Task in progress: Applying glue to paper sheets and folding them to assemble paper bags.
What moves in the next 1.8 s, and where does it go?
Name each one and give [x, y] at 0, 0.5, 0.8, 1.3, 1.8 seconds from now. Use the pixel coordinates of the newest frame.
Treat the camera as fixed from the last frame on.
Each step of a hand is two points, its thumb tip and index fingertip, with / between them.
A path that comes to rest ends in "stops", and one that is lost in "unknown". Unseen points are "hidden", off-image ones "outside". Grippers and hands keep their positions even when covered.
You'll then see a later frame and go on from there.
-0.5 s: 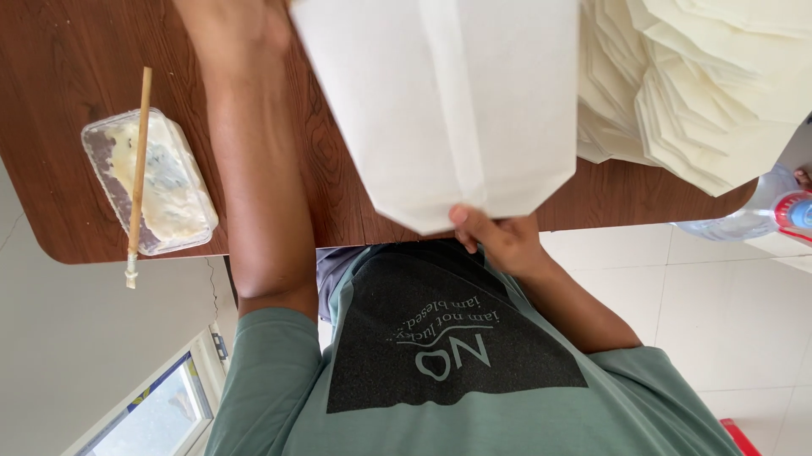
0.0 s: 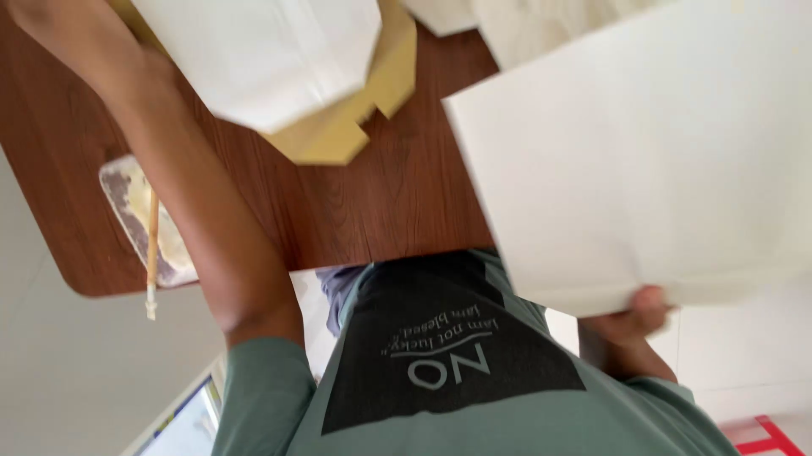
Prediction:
cream folded paper bag: [647, 146] [761, 5] outside stops
white glossy paper bag: [260, 38] [260, 38] [373, 140] [362, 131] outside
right hand: [609, 275]/[646, 287] [674, 161]/[646, 127] [520, 185]/[501, 175] [499, 170]/[489, 163] [504, 168]/[490, 161]

